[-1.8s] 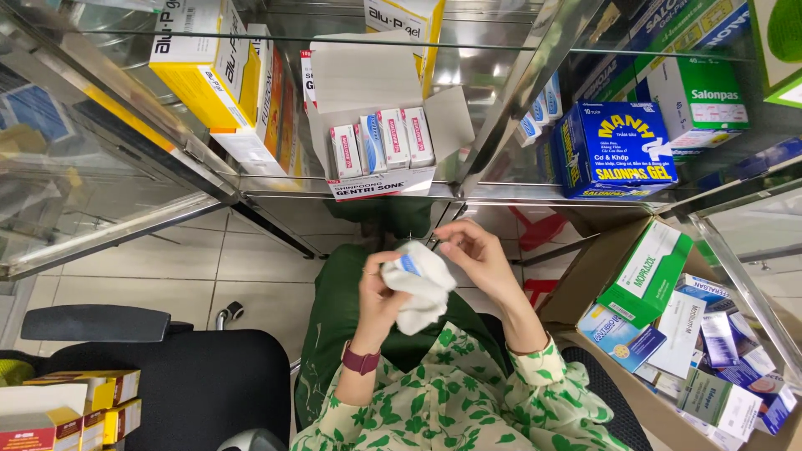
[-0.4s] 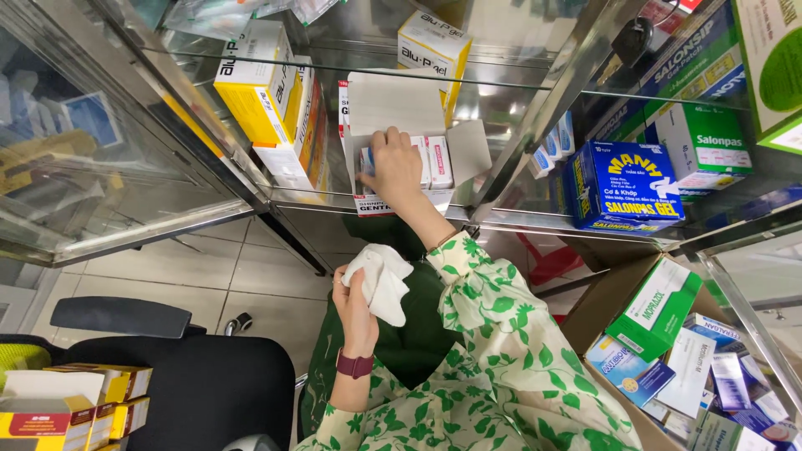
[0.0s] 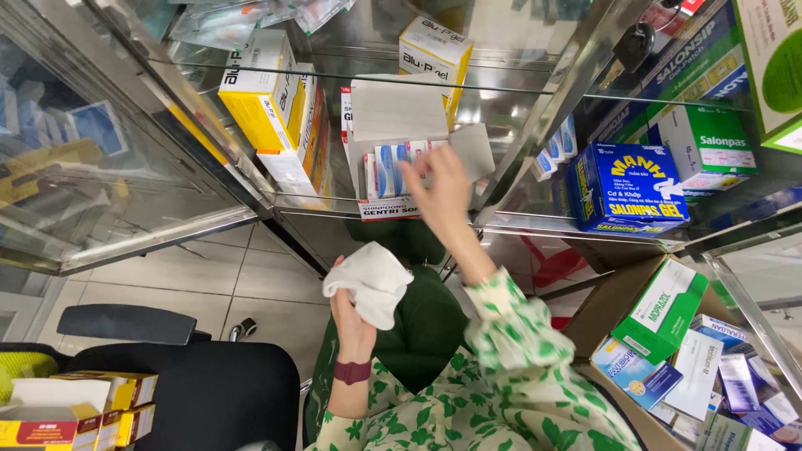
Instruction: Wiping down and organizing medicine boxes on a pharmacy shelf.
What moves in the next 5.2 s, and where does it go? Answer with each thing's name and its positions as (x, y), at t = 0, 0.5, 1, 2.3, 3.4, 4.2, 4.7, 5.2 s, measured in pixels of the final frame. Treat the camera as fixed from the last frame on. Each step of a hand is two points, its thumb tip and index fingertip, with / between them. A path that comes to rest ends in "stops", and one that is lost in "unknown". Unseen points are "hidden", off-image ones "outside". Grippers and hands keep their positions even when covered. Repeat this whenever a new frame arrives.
white cloth: (371, 283) (375, 283) (377, 286) (393, 288) (359, 287) (377, 288) (369, 289) (379, 287)
small blue and white medicine box: (544, 164) (539, 154) (533, 176) (388, 283) (393, 153) (399, 156) (404, 163) (404, 163)
left hand: (339, 276)/(345, 258) (345, 284)/(368, 267) (350, 283)/(372, 267) (376, 281)/(368, 273) (327, 282)/(333, 274) (341, 280)/(353, 265) (334, 283)/(352, 263) (373, 293)/(371, 273)
right hand: (404, 165)/(423, 168) (528, 171)/(551, 160) (538, 187)/(553, 181) (412, 299)/(413, 280) (392, 164)/(402, 143) (389, 183)/(403, 149) (392, 187)/(416, 162) (537, 168)/(569, 153)

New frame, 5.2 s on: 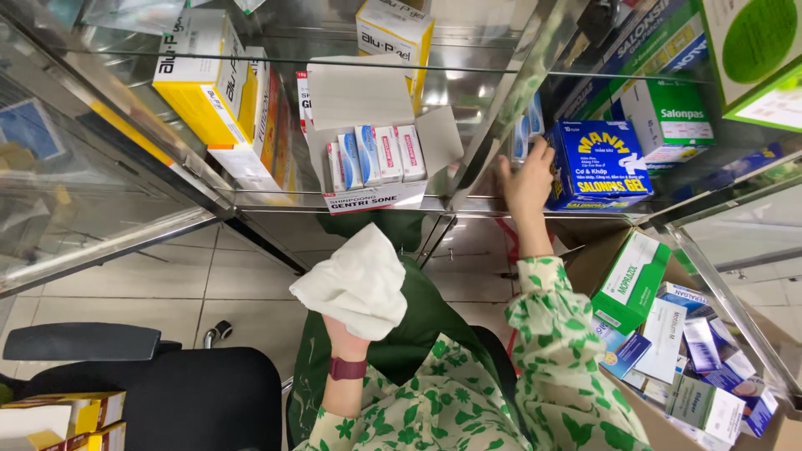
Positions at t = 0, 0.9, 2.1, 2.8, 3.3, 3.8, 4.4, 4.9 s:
white cloth: (355, 284) (397, 267) (371, 290) (368, 289) (342, 295) (368, 291) (372, 284) (402, 309)
small blue and white medicine box: (520, 140) (391, 265) (359, 150) (352, 153) (367, 160) stops
small blue and white medicine box: (535, 116) (535, 116) (535, 116) (535, 116) (535, 116) (533, 114) (503, 197) (399, 284)
left hand: (349, 291)/(346, 271) (391, 281)/(392, 257) (366, 283)/(353, 268) (361, 280)/(348, 263) (306, 279)/(328, 251) (336, 282)/(354, 254) (341, 286)/(363, 266) (396, 301)/(399, 282)
right hand: (505, 154)/(536, 137) (410, 285)/(428, 271) (363, 116)/(352, 101) (338, 164)/(348, 122) (532, 199)/(526, 191) (506, 143)/(524, 119) (521, 194)/(533, 173) (412, 281)/(396, 265)

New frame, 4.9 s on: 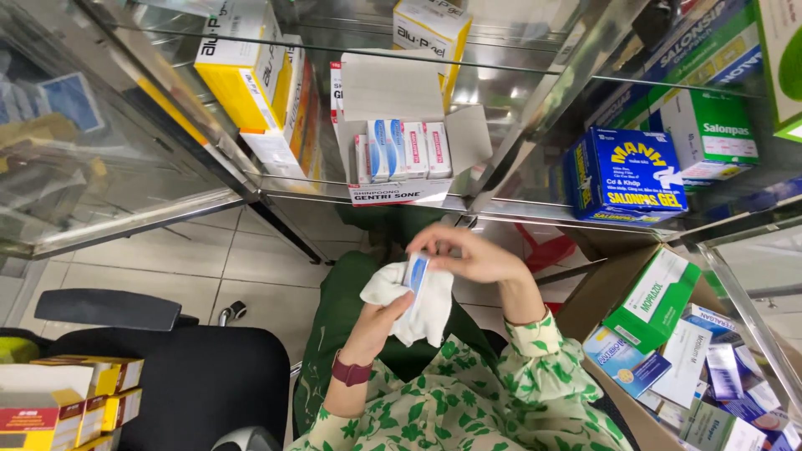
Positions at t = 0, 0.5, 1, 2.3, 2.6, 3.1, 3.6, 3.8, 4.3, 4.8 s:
white cloth: (414, 301) (384, 279) (379, 281) (374, 215) (370, 214) (354, 225) (355, 231) (354, 232) (359, 227) (368, 235)
small blue and white medicine box: (415, 274) (374, 187) (359, 157) hidden hidden hidden hidden hidden hidden hidden
left hand: (409, 293)/(412, 275) (381, 276)/(380, 267) (373, 272)/(376, 265) (374, 223)/(373, 183) (376, 219)/(363, 176) (363, 217)/(338, 185) (363, 223)/(337, 192) (363, 224)/(337, 192) (368, 211)/(330, 178) (360, 198)/(353, 184)
right hand: (427, 274)/(411, 257) (392, 167)/(394, 154) (358, 138)/(356, 130) (423, 176)/(427, 173) (429, 118)/(442, 101) (428, 108)/(444, 85) (389, 192)/(397, 151) (391, 186)/(381, 158) (409, 198)/(434, 156) (445, 195)/(457, 168)

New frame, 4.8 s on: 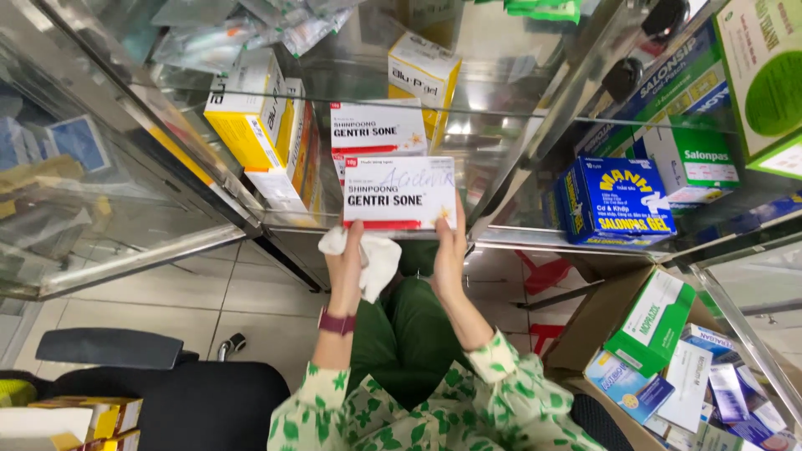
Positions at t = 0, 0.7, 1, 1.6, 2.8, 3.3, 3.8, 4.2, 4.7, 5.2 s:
white cloth: (366, 257) (337, 159) (336, 188) (341, 203) (448, 139) (431, 170) (411, 207) (419, 210) (414, 222) (411, 225)
white Gentri-Sone carton with handwriting: (399, 193) (372, 75) (363, 84) (363, 84) (493, 58) (596, 17) stops
white Gentri-Sone carton: (377, 128) (377, 128) (377, 128) (377, 128) (500, 89) (572, 75) stops
yellow and white Alu-P gel box: (422, 74) (422, 74) (422, 74) (417, 69) (546, 191) (541, 186) stops
blue Salonpas Gel box: (618, 199) (618, 199) (618, 199) (618, 199) (618, 199) (618, 199) (631, 199) (604, 151) (599, 103) (610, 104)
left hand: (357, 221)/(351, 207) (332, 115)/(321, 104) (336, 154)/(309, 137) (353, 176)/(341, 171) (467, 110)/(455, 107) (453, 105)/(456, 113) (409, 182)/(405, 169) (418, 191)/(416, 183) (413, 202)/(409, 196) (415, 198)/(416, 195)
right hand: (441, 217)/(452, 191) (426, 118)/(433, 99) (497, 275)/(477, 271) (415, 107)/(445, 70) (516, 232)/(551, 221) (515, 222)/(558, 209) (565, 235)/(634, 220) (565, 181)/(602, 168) (558, 124)/(603, 116) (576, 157)/(624, 126)

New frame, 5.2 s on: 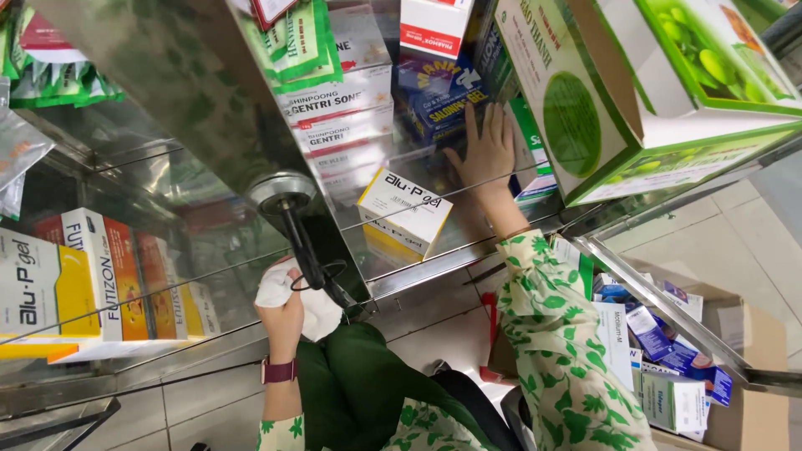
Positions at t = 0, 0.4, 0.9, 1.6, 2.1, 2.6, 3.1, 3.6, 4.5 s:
white cloth: (305, 301) (309, 294) (307, 291) (271, 129) (285, 117) (256, 236) (239, 365) (349, 367) (417, 351)
white Gentri-Sone carton with handwriting: (348, 53) (348, 53) (348, 53) (364, 59) (393, 59) (337, 108) stops
white Gentri-Sone carton: (345, 130) (345, 130) (345, 130) (370, 117) (392, 112) (351, 140) stops
yellow and white Alu-P gel box: (403, 215) (403, 215) (403, 215) (403, 215) (403, 215) (404, 220) (416, 224) (413, 233) (413, 233)
green and white Moprazol box: (570, 263) (570, 263) (570, 263) (570, 263) (570, 263) (570, 263) (570, 263) (570, 263) (555, 276)
left hand: (296, 271)/(296, 266) (296, 270)/(295, 268) (296, 271)/(290, 265) (285, 111)/(301, 107) (304, 103)/(326, 99) (204, 231)/(228, 204) (178, 392)/(197, 343) (326, 403)/(320, 335) (403, 343)/(402, 316)
right hand: (446, 147)/(474, 102) (421, 144)/(419, 89) (430, 107)/(419, 86) (384, 82)/(382, 66) (402, 75)/(394, 75) (406, 243)/(417, 182) (424, 241)/(452, 200) (348, 402)/(350, 333) (508, 324)/(547, 292)

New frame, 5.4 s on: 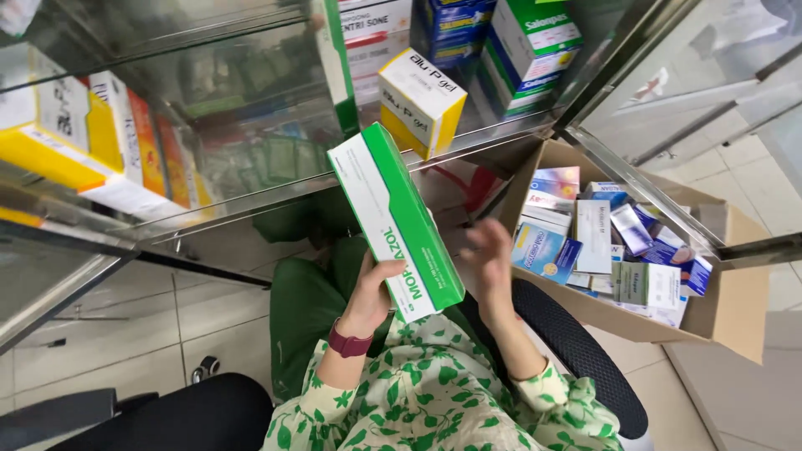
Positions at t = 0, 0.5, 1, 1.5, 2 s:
white cloth: (432, 263) (440, 267) (339, 277) (339, 219) (357, 232)
green and white Moprazol box: (396, 222) (346, 275) (333, 265) (350, 285) (316, 242)
left hand: (398, 263)/(404, 236) (341, 294)/(338, 271) (329, 288)/(312, 263) (334, 305)/(341, 275) (300, 257)/(306, 238)
right hand: (488, 266)/(490, 221) (444, 265)/(436, 248) (343, 303)/(321, 270) (343, 214)/(331, 195) (360, 225)/(329, 229)

